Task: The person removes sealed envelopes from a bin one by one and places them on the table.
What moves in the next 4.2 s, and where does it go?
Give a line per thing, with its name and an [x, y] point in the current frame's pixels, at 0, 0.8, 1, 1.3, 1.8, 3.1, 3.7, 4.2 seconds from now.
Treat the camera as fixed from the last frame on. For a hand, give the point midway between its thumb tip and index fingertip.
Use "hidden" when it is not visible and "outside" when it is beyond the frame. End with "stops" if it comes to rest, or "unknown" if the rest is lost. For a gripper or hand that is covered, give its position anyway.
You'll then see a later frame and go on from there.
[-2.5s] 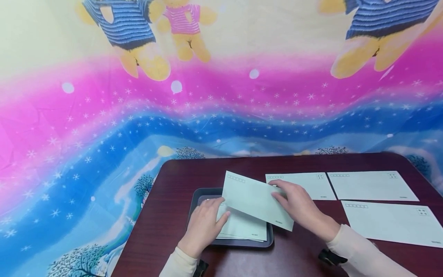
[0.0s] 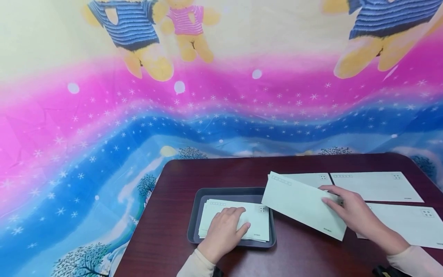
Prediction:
pale green envelope: [305, 205] [316, 210] [319, 211] [318, 214] [317, 214] [310, 212] [308, 209] [308, 209]
left hand: [249, 217] [255, 220] stops
right hand: [324, 195] [336, 198] [338, 198] [335, 201] [333, 202] [321, 199] [317, 195] [317, 196]

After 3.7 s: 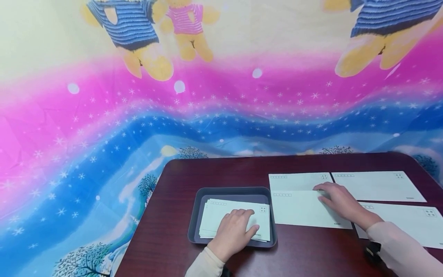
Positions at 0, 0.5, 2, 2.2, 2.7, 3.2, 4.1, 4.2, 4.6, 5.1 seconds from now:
right hand: [318, 194] [318, 195] [297, 197] [291, 200] [279, 208] [272, 212] [253, 221] [254, 220] [253, 218] [251, 203]

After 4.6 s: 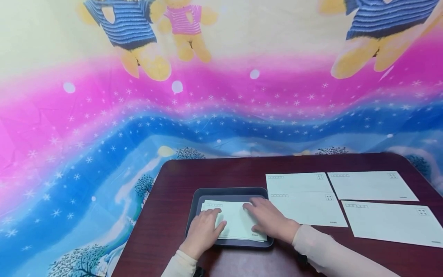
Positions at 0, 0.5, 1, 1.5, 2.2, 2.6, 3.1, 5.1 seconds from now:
pale green envelope: [235, 220] [236, 215] [239, 204] [248, 198] [275, 201] [286, 202] [309, 208] hidden
left hand: [225, 217] [225, 216] [226, 214] [229, 214] [240, 216] [246, 216] [248, 217] [262, 218]
right hand: [250, 218] [249, 204] [254, 194] [267, 188] [294, 190] [306, 191] [328, 196] unknown

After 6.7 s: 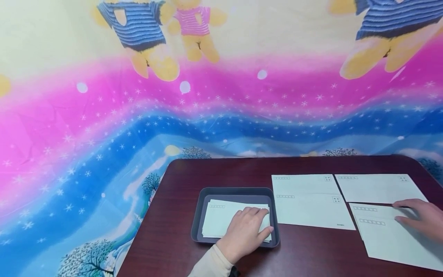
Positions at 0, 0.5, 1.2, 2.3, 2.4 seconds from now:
right hand: [400, 213] [391, 212] [391, 214] stops

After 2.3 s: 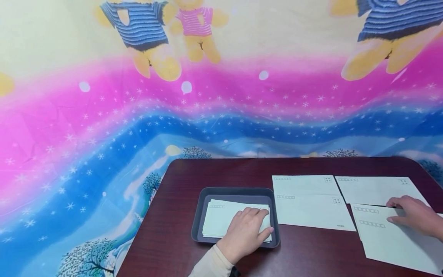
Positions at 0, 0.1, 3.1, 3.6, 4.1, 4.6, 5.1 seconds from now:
pale green envelope: [406, 242] [406, 242] hidden hidden [400, 226] stops
pale green envelope: [402, 227] [402, 227] hidden [385, 210] stops
left hand: [273, 221] [273, 221] [297, 237] [296, 236] [297, 237] [290, 234] [273, 221]

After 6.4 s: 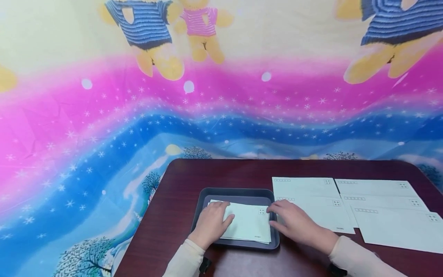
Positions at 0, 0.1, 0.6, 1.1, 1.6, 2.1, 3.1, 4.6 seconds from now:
pale green envelope: [239, 222] [239, 222] [239, 222] [240, 222] [238, 217] [243, 204] [265, 200] [320, 220]
left hand: [233, 210] [230, 209] [227, 210] [225, 208] [224, 206] [227, 203] [240, 207] [269, 224]
right hand: [270, 219] [264, 220] [258, 222] [257, 215] [257, 204] [263, 194] [292, 190] [347, 212]

